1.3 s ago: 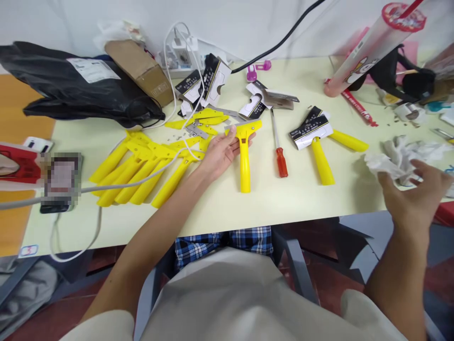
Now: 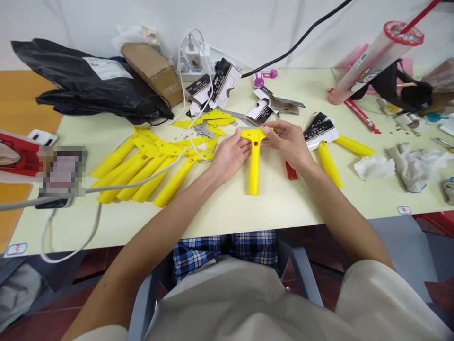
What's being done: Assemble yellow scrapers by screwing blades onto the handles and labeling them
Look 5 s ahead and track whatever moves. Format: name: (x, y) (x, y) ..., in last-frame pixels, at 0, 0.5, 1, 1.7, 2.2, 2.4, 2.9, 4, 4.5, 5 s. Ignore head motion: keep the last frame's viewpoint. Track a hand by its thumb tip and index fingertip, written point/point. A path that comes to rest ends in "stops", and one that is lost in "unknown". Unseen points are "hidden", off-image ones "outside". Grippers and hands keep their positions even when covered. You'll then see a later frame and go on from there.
yellow scraper: (255, 157) (254, 158) (264, 154) (280, 158) (285, 149) (288, 150) (296, 153) (256, 160) (255, 160) (243, 161)
left hand: (239, 120)/(252, 128) (242, 124)/(248, 127) (239, 124)/(239, 133) (251, 129)/(252, 129) (268, 167)/(275, 162) (255, 164)/(273, 159) (256, 157)/(256, 157) (251, 140)/(250, 145) (251, 139)/(250, 149) (247, 137)/(246, 149)
right hand: (261, 128)/(264, 128) (261, 129)/(268, 129) (266, 124)/(270, 124) (264, 133)/(266, 128) (272, 125)/(275, 123) (273, 127)/(277, 123) (275, 131)/(274, 120) (260, 131)/(266, 129) (263, 129)/(267, 128) (257, 137)/(257, 133)

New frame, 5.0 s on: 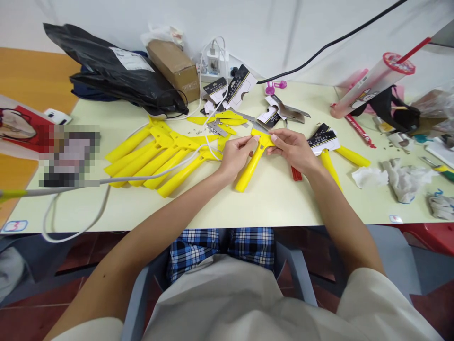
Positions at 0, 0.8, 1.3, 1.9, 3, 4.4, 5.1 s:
yellow scraper: (254, 159) (253, 159) (256, 158) (279, 163) (264, 161) (252, 159) (253, 161)
left hand: (260, 137)/(258, 148) (260, 137)/(256, 148) (258, 137)/(259, 139) (268, 139)/(263, 140) (262, 136)/(261, 139) (261, 133)/(253, 139) (264, 139)/(253, 138)

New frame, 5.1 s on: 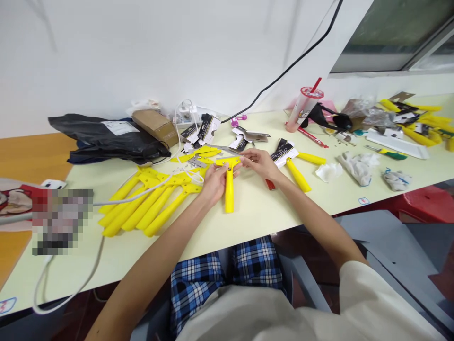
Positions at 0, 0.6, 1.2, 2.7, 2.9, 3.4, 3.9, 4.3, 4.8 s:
red-handled screwdriver: (270, 184) (270, 184) (270, 184) (247, 110) (239, 118) (229, 127) (232, 124) (240, 112) (236, 116)
right hand: (239, 158)/(238, 157) (247, 154)/(250, 158) (251, 153)/(242, 152) (243, 72)/(241, 71) (222, 95)/(230, 88) (213, 108)/(216, 104) (223, 106)/(223, 103) (236, 88)/(233, 82) (228, 98)/(225, 92)

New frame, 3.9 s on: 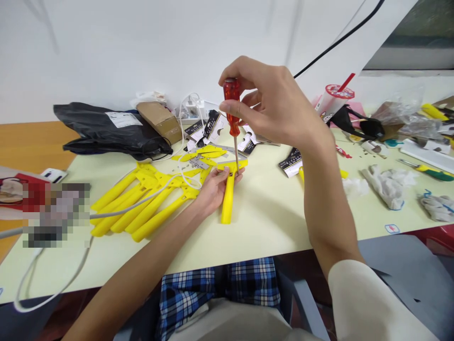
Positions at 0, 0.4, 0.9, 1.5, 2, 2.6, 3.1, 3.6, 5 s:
red-handled screwdriver: (234, 127) (245, 113) (239, 119) (232, 123) (228, 125) (229, 128) (232, 124) (236, 125) (232, 125)
right hand: (225, 103)/(225, 98) (242, 79)/(239, 70) (231, 92)/(227, 84) (221, 103)/(216, 88) (220, 104)/(213, 91) (228, 108)/(211, 89) (227, 111)/(230, 96) (222, 110)/(231, 102) (221, 130)/(226, 102)

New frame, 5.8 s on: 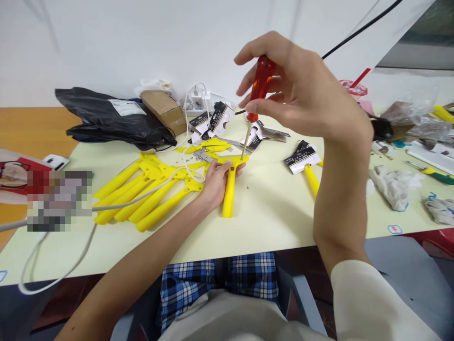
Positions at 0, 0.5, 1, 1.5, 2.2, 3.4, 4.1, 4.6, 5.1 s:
right hand: (251, 112)/(236, 73) (246, 113)/(239, 80) (248, 114)/(235, 84) (251, 114)/(238, 83) (245, 114)/(239, 86) (246, 117)/(241, 85) (244, 121)/(241, 82) (240, 116)/(247, 90) (249, 126)/(248, 87)

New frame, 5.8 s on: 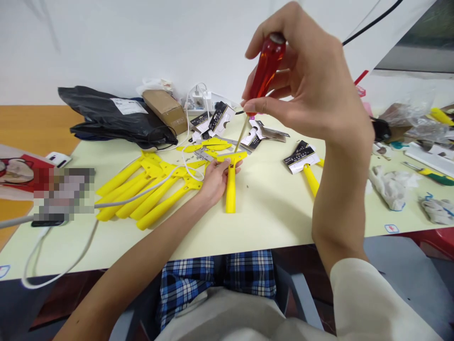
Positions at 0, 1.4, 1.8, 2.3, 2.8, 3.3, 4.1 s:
red-handled screwdriver: (255, 99) (242, 112) (242, 112) (243, 117) (245, 116) (244, 117) (240, 117)
right hand: (245, 112)/(250, 72) (232, 120)/(238, 88) (234, 123)/(240, 81) (240, 117)/(240, 104) (237, 116)/(241, 104) (231, 120)/(237, 103) (230, 113)/(230, 95)

